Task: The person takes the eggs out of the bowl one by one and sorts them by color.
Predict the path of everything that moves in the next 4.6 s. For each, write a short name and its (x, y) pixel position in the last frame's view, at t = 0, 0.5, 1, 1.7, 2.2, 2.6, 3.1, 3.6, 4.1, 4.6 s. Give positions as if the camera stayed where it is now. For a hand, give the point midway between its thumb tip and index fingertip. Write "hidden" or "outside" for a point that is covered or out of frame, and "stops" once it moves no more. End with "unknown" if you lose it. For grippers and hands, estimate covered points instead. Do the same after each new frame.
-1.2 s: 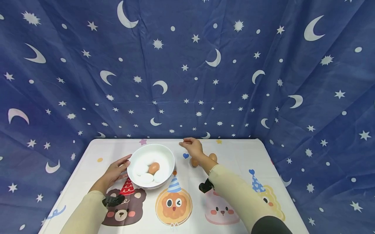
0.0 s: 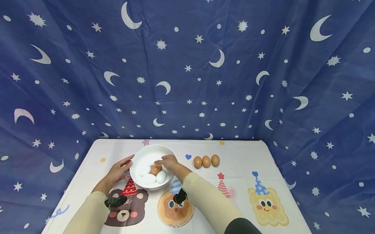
brown egg: (156, 170) (155, 170) (155, 170) (154, 169) (155, 167) (156, 164) (156, 163) (158, 164) (163, 166) (170, 165)
right hand: (158, 160) (156, 164) (155, 166) (154, 167) (154, 164) (155, 162) (155, 161) (156, 162) (161, 163) (168, 163)

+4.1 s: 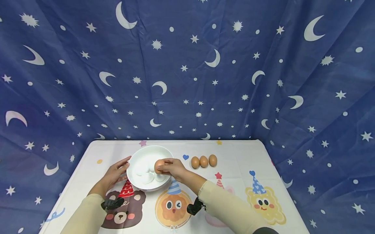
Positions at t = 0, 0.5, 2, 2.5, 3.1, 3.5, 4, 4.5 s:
brown egg: (160, 166) (167, 165) (211, 153) (222, 156) (223, 159) stops
right hand: (158, 164) (165, 163) (210, 150) (221, 154) (223, 157) (222, 159) (221, 158) (223, 156)

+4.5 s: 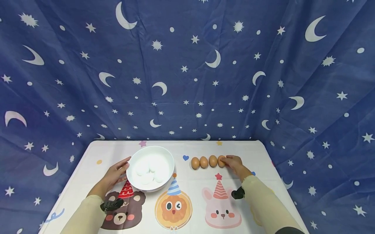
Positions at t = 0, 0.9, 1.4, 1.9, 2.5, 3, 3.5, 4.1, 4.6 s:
right hand: (223, 157) (186, 140) (167, 150) (158, 154) (154, 159) (152, 162) (152, 164) (151, 163) (152, 160)

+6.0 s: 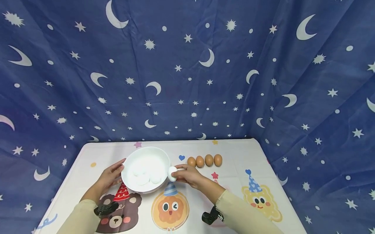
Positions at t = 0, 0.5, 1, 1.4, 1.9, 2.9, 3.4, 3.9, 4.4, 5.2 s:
white egg: (172, 174) (186, 175) (191, 177) (192, 176) (191, 176) hidden hidden (191, 174) stops
right hand: (171, 171) (185, 173) (190, 175) (191, 174) (191, 174) (164, 161) (154, 165) (152, 173) (151, 177) (148, 174)

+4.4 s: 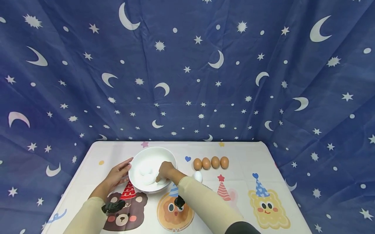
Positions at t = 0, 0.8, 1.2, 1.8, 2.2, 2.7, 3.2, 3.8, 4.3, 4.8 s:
white egg: (161, 179) (158, 178) (157, 174) (158, 171) (158, 175) (164, 174) (179, 174) (201, 172) (207, 176) (208, 177)
right hand: (158, 177) (154, 174) (154, 170) (155, 171) (156, 173) (163, 173) (178, 171) (200, 169) (207, 174) (208, 176)

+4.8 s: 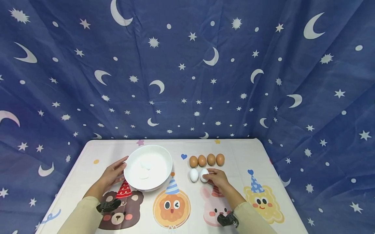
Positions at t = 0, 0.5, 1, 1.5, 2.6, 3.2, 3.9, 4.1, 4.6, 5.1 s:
white egg: (146, 164) (146, 164) (146, 164) (146, 164) (146, 164) (146, 164) (146, 165) (147, 165) (148, 166) (159, 169)
right hand: (204, 173) (204, 173) (203, 174) (205, 168) (147, 162) (145, 161) (144, 163) (145, 164) (147, 164) (158, 166)

